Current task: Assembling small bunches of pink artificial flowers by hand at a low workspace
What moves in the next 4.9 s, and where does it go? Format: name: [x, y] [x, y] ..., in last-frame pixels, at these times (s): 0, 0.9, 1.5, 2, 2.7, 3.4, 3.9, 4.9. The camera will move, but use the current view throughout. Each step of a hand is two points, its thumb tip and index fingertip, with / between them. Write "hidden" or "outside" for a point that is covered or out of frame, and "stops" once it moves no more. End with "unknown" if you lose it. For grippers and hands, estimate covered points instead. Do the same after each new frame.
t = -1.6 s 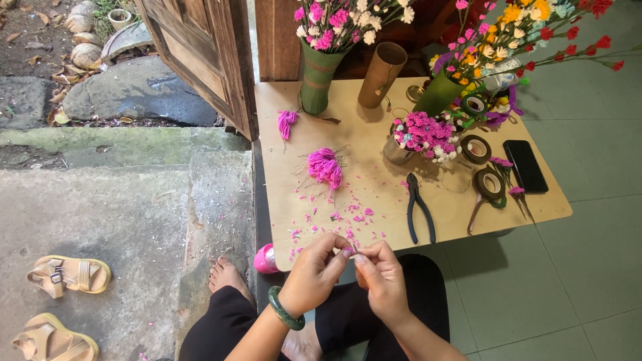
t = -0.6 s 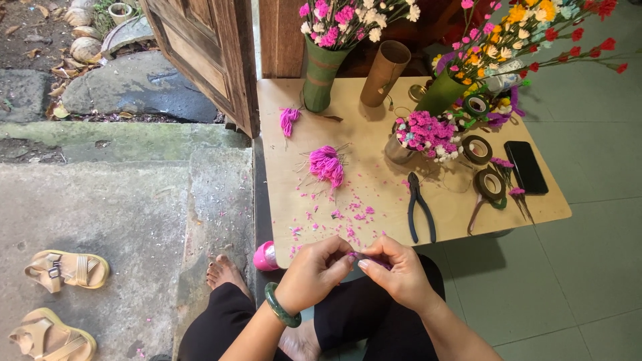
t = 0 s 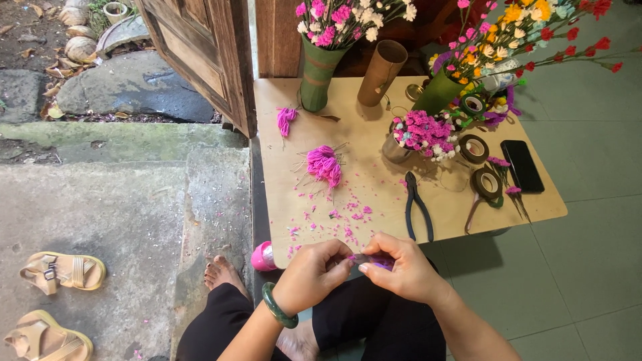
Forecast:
purple thread snips: [376, 262] [389, 250] [368, 261] [366, 263] [482, 234] [535, 200] [510, 168] [442, 123]
small pink flower on a stem: [352, 259] [347, 241] [350, 235] [351, 242] [460, 229] [520, 198] [518, 187] [513, 159]
left hand: [346, 267]/[347, 264] [343, 250]/[347, 232] [310, 216]/[318, 209] [347, 257]/[352, 245] [320, 230]/[309, 200] [359, 217]/[352, 196] [364, 220]/[357, 200] [350, 207]/[323, 171]
right hand: [368, 271]/[367, 260] [367, 257]/[363, 233] [344, 260]/[350, 269] [344, 263]/[348, 269] [462, 230]/[463, 233] [519, 203]/[526, 209] [508, 177]/[508, 177] [431, 138]/[433, 129]

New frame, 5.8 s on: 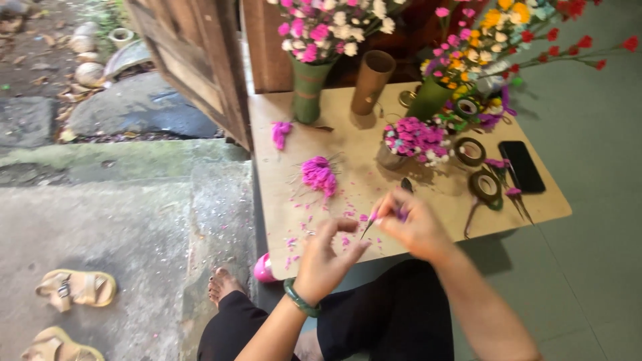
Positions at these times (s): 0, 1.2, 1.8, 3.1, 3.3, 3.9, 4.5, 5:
purple thread snips: [400, 211] [365, 262] [359, 266] [359, 273] [358, 273] [358, 277] [362, 277] [350, 263]
small pink flower on a stem: [371, 219] [341, 239] [332, 244] [337, 255] stops
left hand: [364, 245]/[355, 226] [299, 225]/[308, 222] [312, 228]/[319, 211] [335, 262]/[343, 260] [331, 261]/[339, 259] stops
right hand: [380, 225]/[384, 223] [346, 268]/[347, 274] [337, 274]/[344, 278] [343, 283]/[342, 287] [342, 283]/[339, 287] [342, 279]/[340, 289] [364, 262]/[347, 261] [351, 271]/[350, 263]

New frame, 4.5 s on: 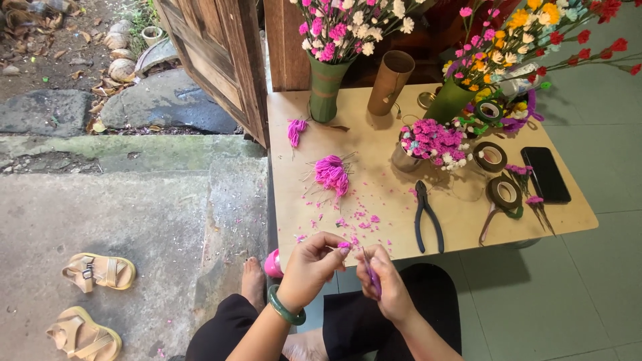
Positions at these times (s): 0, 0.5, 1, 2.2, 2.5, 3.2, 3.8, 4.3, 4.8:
purple thread snips: [372, 274] [361, 259] [358, 263] [369, 270] [371, 270] [367, 259] [363, 261] [367, 254] [371, 271]
small pink flower on a stem: [344, 246] [344, 247] [348, 253] [350, 248] [353, 246] [350, 248] [354, 255] [355, 255] [350, 246]
left hand: [344, 252]/[345, 247] [345, 255]/[346, 251] [345, 262]/[347, 259] [349, 264]/[353, 231] [338, 243]/[341, 222] [348, 257]/[351, 250] [351, 263]/[352, 261] [352, 263]/[355, 260] [349, 253]/[350, 230]
right hand: [375, 258]/[358, 257] [361, 267]/[361, 259] [359, 268]/[359, 260] [351, 273]/[354, 277] [351, 272]/[357, 279] [371, 263]/[365, 258] [361, 267]/[359, 261] [369, 261]/[367, 254] [354, 274]/[356, 279]

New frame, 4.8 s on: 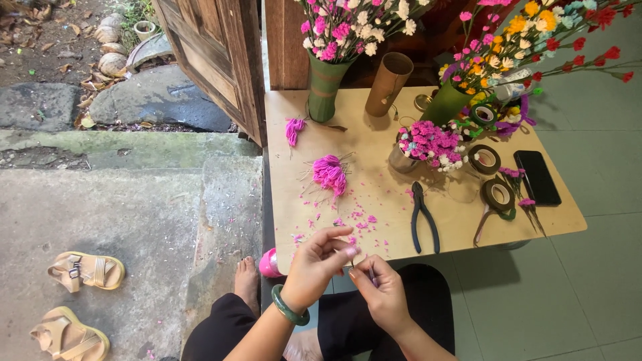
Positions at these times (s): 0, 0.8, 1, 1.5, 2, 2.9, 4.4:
small pink flower on a stem: [351, 247] [352, 254] [354, 259] [354, 262] [353, 253] stops
left hand: [350, 254]/[351, 231] [350, 260]/[350, 258] [352, 265]/[354, 263] [350, 269]/[354, 265] [357, 272]/[360, 244] [351, 259]/[352, 257] [351, 262]/[354, 257]
right hand: [353, 275]/[356, 280] [375, 266]/[370, 259] [366, 273]/[364, 267] [362, 273]/[362, 268] [355, 275]/[361, 280] [358, 275]/[357, 257] [354, 276]/[358, 278]

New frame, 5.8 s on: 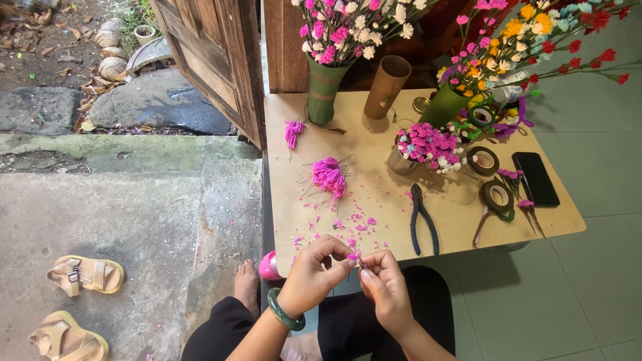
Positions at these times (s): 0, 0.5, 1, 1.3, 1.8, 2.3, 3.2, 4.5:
purple thread snips: [362, 265] [365, 269] [371, 277] [371, 277] [373, 275] [364, 264] [364, 266] [373, 278]
left hand: [348, 264]/[349, 262] [351, 271]/[353, 267] [348, 266]/[353, 262] [349, 259]/[348, 230] [350, 262]/[351, 259] [350, 262]/[351, 257] [354, 270]/[356, 268] [350, 264]/[353, 259]
right hand: [365, 273]/[362, 267] [362, 276]/[363, 270] [354, 279]/[353, 279] [350, 280]/[353, 280] [352, 274]/[354, 279] [366, 271]/[362, 264] [363, 276]/[363, 266] [352, 278]/[349, 277]

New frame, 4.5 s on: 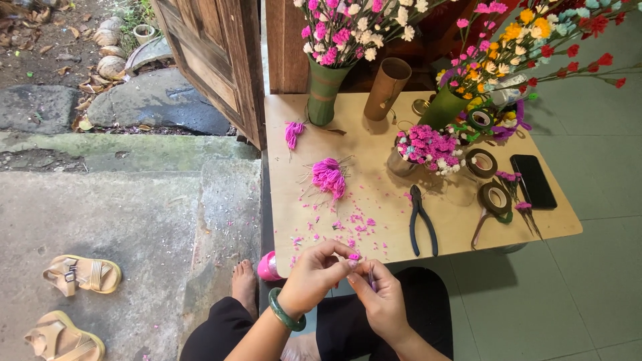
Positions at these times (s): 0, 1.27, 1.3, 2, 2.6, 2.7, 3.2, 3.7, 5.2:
purple thread snips: [372, 279] [363, 269] [363, 269] [375, 274] [370, 275] [369, 274] [371, 262] [370, 267] [390, 269]
left hand: [350, 264]/[353, 260] [349, 273]/[353, 270] [349, 273]/[353, 270] [329, 240]/[329, 217] [351, 264]/[354, 260] [350, 260]/[352, 255] [348, 262]/[352, 260] [351, 265]/[353, 262] [351, 259]/[353, 235]
right hand: [351, 278]/[349, 277] [362, 277]/[361, 271] [362, 276]/[361, 271] [352, 272]/[355, 277] [348, 275]/[354, 282] [350, 275]/[347, 265] [370, 271]/[368, 261] [364, 275]/[365, 265] [374, 270]/[368, 253]

